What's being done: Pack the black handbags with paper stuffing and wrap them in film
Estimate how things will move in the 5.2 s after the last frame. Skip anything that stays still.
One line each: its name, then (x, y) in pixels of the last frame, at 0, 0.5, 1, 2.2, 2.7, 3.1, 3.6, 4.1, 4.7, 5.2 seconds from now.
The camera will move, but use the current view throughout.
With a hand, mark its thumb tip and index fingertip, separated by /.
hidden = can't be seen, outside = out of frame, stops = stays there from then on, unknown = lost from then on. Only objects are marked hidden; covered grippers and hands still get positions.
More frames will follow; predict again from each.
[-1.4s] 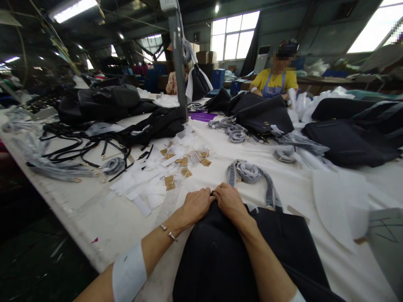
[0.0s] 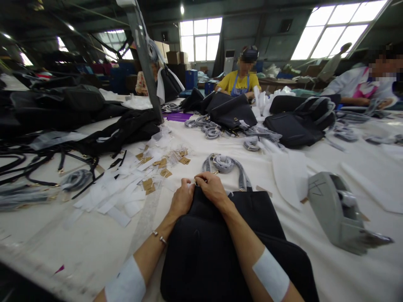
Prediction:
black handbag with wrapped handles: (228, 246) (232, 256) (234, 251) (229, 263) stops
left hand: (192, 185)/(190, 183) (192, 185)/(191, 183) (207, 204)/(205, 190) (204, 217)/(204, 198) (203, 217)/(206, 201) (243, 198)/(239, 195) (241, 188)/(238, 185) (228, 164)/(230, 164) (238, 180)/(237, 182) (235, 209)/(239, 205)
right hand: (198, 178)/(195, 180) (202, 213)/(197, 199) (206, 210)/(200, 198) (250, 232)/(253, 211) (221, 251)/(221, 226) (223, 251)/(222, 226) (224, 252)/(221, 226) (223, 252)/(222, 227) (224, 252)/(222, 227) (223, 248)/(222, 225)

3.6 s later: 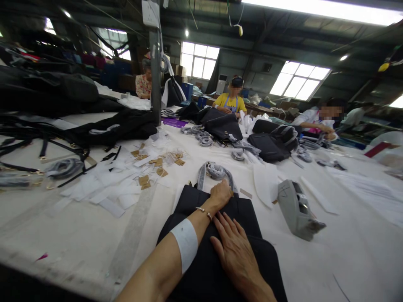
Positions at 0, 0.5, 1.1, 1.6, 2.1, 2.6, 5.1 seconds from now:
black handbag with wrapped handles: (216, 243) (216, 243) (216, 243) (216, 243) (218, 247) (217, 247) outside
left hand: (229, 188)/(227, 186) (221, 166)/(222, 167) (228, 180)/(227, 182) (227, 200)/(229, 198) (208, 218)/(203, 219) (183, 221)/(179, 217) (350, 274)/(335, 238)
right hand: (214, 238)/(213, 217) (213, 238)/(213, 218) (214, 238)/(213, 217) (214, 234)/(213, 216) (253, 235)/(250, 225) (261, 247)/(259, 231) (369, 295)/(351, 273)

